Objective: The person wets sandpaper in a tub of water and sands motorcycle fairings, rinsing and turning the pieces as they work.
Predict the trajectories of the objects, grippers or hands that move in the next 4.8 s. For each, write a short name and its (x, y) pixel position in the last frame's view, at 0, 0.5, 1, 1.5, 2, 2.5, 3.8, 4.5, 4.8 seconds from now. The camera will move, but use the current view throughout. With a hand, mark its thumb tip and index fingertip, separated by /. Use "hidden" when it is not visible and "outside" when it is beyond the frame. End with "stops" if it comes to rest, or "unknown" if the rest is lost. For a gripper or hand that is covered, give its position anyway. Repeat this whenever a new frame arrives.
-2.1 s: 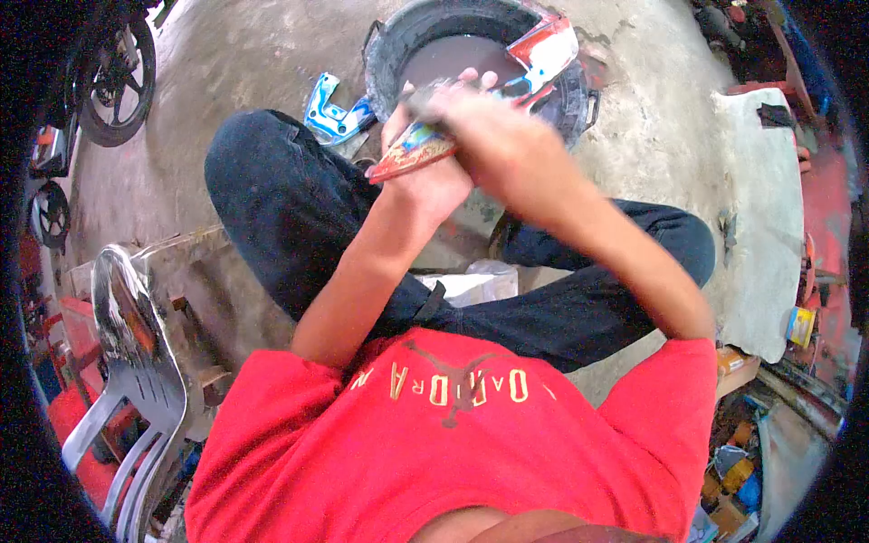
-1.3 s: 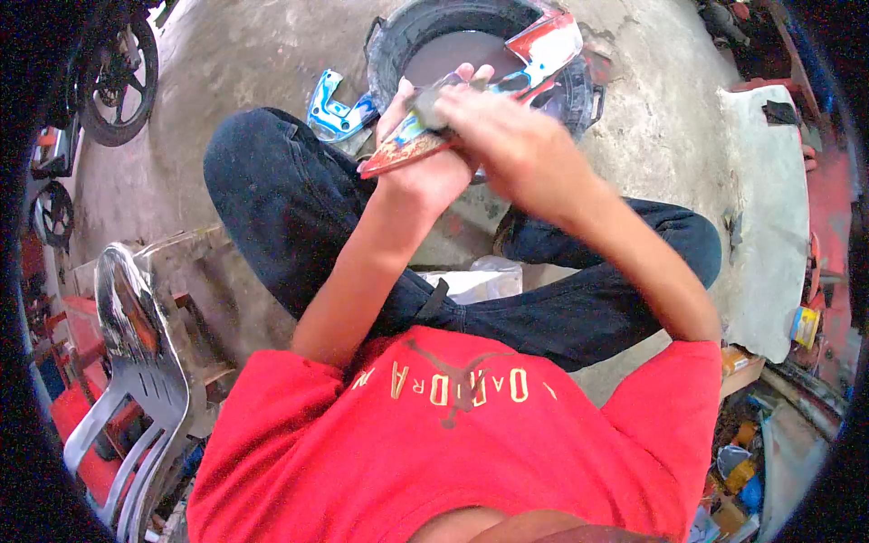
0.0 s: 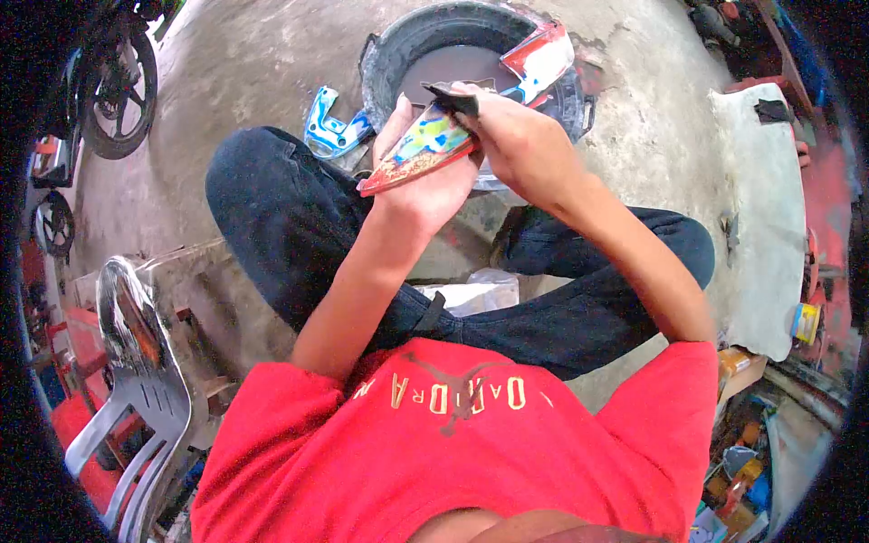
dark gray piece of sandpaper: (455, 102) (426, 132) (400, 174) (403, 142) (443, 104) (443, 104) (403, 147) (437, 118) (414, 142)
right hand: (470, 137)/(453, 100) (469, 168)/(447, 129) (446, 206)/(409, 167) (452, 182)/(425, 146) (469, 148)/(449, 110) (474, 138)/(449, 102) (452, 180)/(436, 140) (469, 155)/(455, 116) (455, 174)/(441, 133)

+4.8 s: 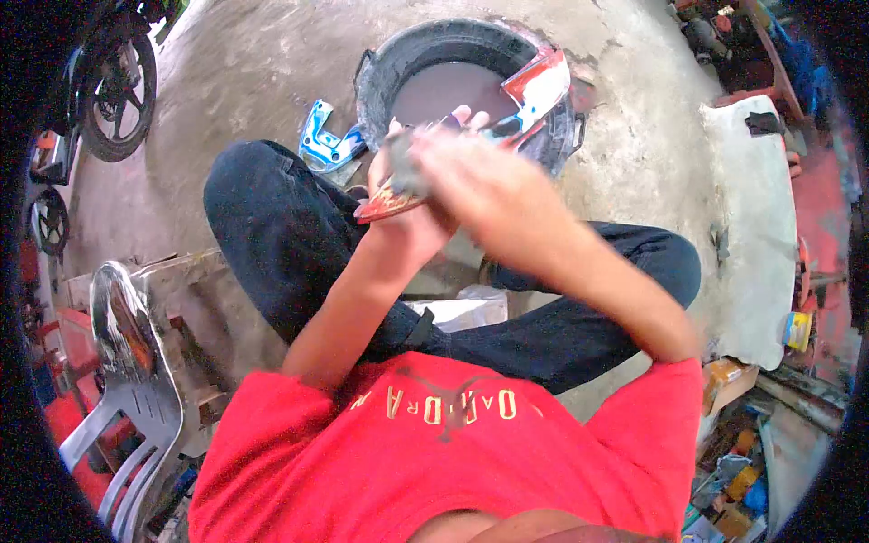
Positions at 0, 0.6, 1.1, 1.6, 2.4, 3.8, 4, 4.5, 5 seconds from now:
dark gray piece of sandpaper: (406, 163) (397, 182) (407, 173) (424, 158) (492, 92) (497, 106) (479, 115) (457, 143) (455, 147)
right hand: (445, 195)/(432, 155) (441, 210)/(409, 167) (443, 203)/(427, 163) (464, 189)/(431, 150) (497, 106)/(514, 94) (492, 119)/(501, 87) (489, 143)/(487, 112) (456, 172)/(441, 121) (457, 182)/(447, 132)

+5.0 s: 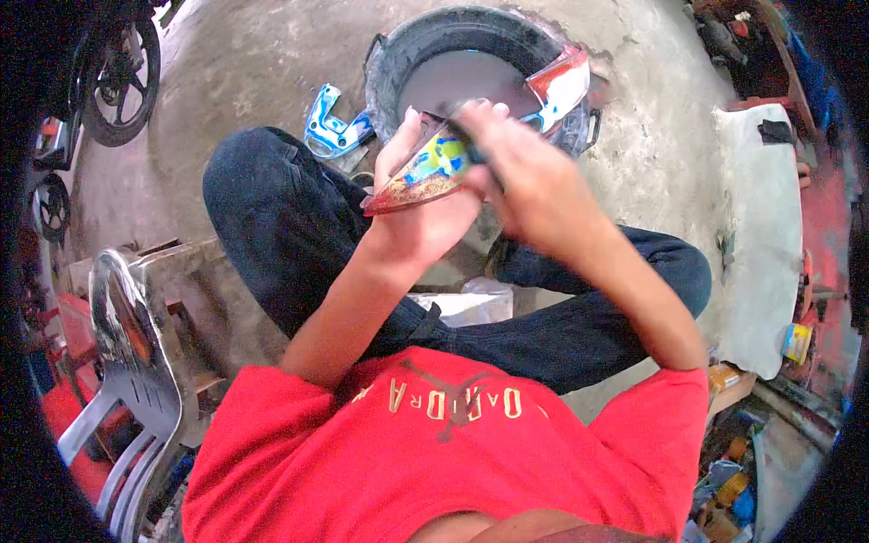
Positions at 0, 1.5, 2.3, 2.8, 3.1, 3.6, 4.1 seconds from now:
dark gray piece of sandpaper: (472, 143) (469, 150) (492, 127) (526, 81) (483, 121) (482, 115) (482, 125)
right hand: (473, 179)/(465, 125) (476, 183)/(467, 127) (484, 167)/(477, 128) (520, 117)/(515, 80) (491, 177)/(472, 118) (487, 159)/(465, 105) (487, 179)/(463, 125)

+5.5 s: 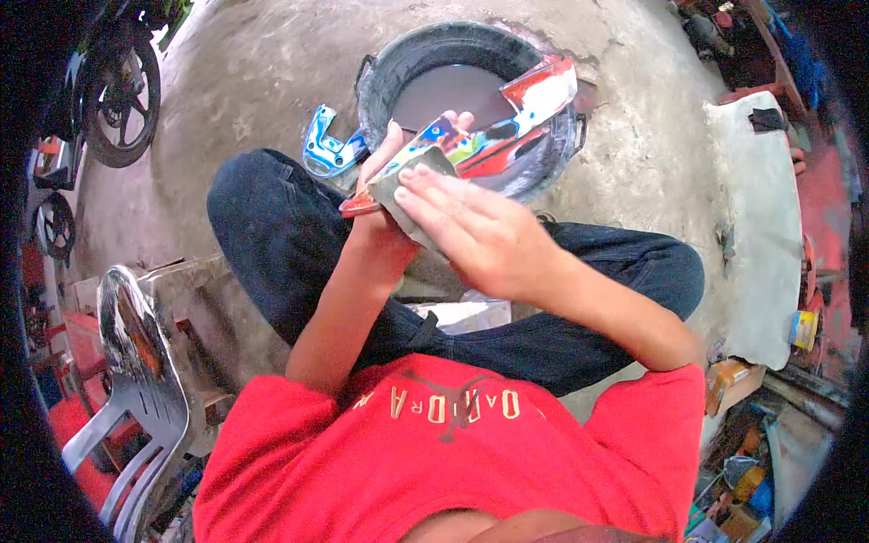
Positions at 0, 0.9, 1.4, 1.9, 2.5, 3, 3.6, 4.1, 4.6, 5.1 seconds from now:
long red and white motorcycle fairing with colorful decals: (475, 141) (441, 125) (445, 120) (438, 143) (441, 138) (445, 138) (442, 134) (446, 118) (476, 113) (472, 34)
dark gray piece of sandpaper: (410, 194) (494, 104) (493, 96) (444, 144) (437, 151) (503, 99) (502, 102) (517, 91) (537, 90) (604, 88)
left hand: (396, 125)/(453, 116) (331, 124)/(399, 94) (447, 166)/(444, 96) (390, 118)/(416, 104) (376, 128)/(410, 105) (454, 169)/(365, 119) (453, 162)/(369, 117) (380, 94)/(408, 85) (473, 97)/(466, 97) outside
right hand: (445, 239)/(412, 191) (470, 169)/(487, 90) (478, 145)/(480, 83) (446, 215)/(445, 130) (442, 245)/(432, 133) (478, 167)/(490, 89) (494, 140)/(498, 81) (520, 119)/(519, 82) (544, 90)/(538, 88) (613, 79)/(596, 82)

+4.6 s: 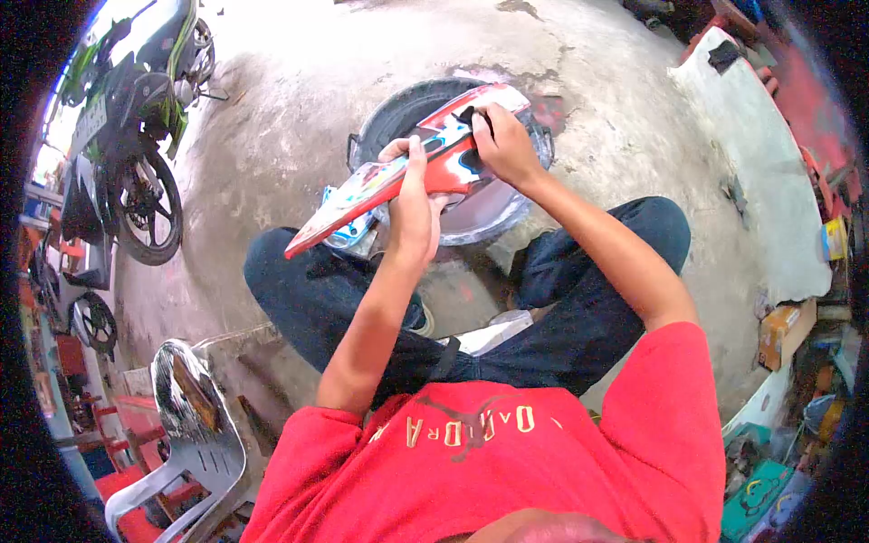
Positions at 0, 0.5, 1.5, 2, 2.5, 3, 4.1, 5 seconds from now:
long red and white motorcycle fairing with colorful decals: (429, 155) (399, 99) (387, 143) (391, 163) (388, 174) (384, 166) (382, 166) (396, 163)
dark gray piece of sandpaper: (475, 119) (538, 95) (458, 201) (511, 101) (418, 131) (381, 175) (414, 152) (409, 170)
left hand: (415, 144)/(413, 146) (335, 88)/(358, 78) (326, 153)/(356, 139) (347, 181)/(370, 172) (354, 179)/(374, 165) (357, 183)/(374, 168) (348, 184)/(367, 170) (351, 167)/(378, 155)
right hand: (479, 118)/(477, 118) (541, 84)/(530, 93) (455, 204)/(461, 204) (504, 97)/(507, 99) (429, 140)/(415, 125) (412, 193)/(385, 170) (428, 174)/(405, 151) (426, 177)/(408, 153)

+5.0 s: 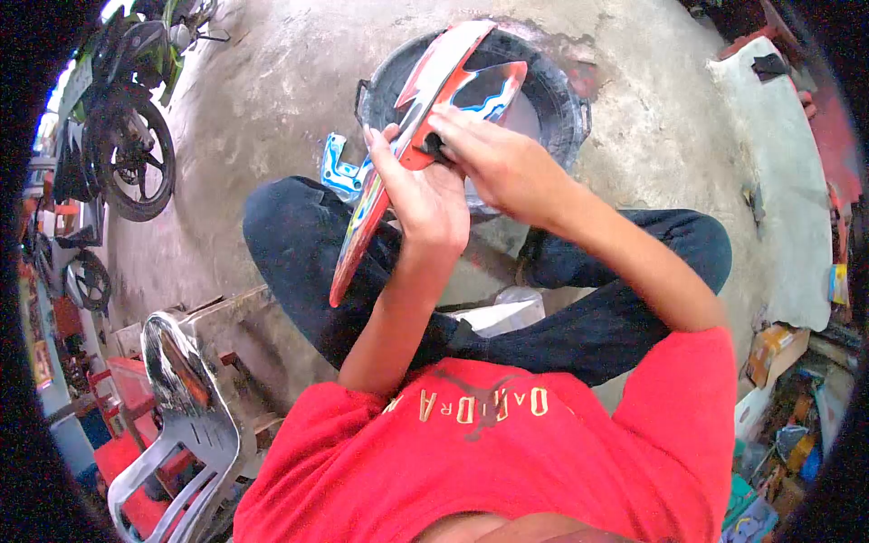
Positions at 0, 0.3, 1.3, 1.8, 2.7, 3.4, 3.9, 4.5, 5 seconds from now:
long red and white motorcycle fairing with colorful decals: (421, 130) (424, 124) (408, 122) (413, 122) (419, 123) (439, 134) (427, 138) (426, 136) (437, 125)
dark gray piece of sandpaper: (437, 141) (499, 68) (474, 80) (450, 117) (458, 123) (499, 105) (462, 139) (455, 142) (489, 103)
left hand: (362, 133)/(398, 118) (355, 117)/(411, 100) (346, 126)/(398, 101) (369, 129)/(401, 104) (389, 121)/(417, 100) (408, 134)/(429, 107) (406, 137)/(413, 114) (403, 140)/(413, 116) (384, 139)/(420, 115)
right hand: (457, 152)/(437, 120) (512, 67)/(502, 56) (478, 126)/(451, 95) (462, 145)/(438, 114) (468, 144)/(438, 117) (496, 129)/(478, 100) (472, 177)/(443, 153) (465, 191)/(429, 162) (482, 147)/(460, 114)

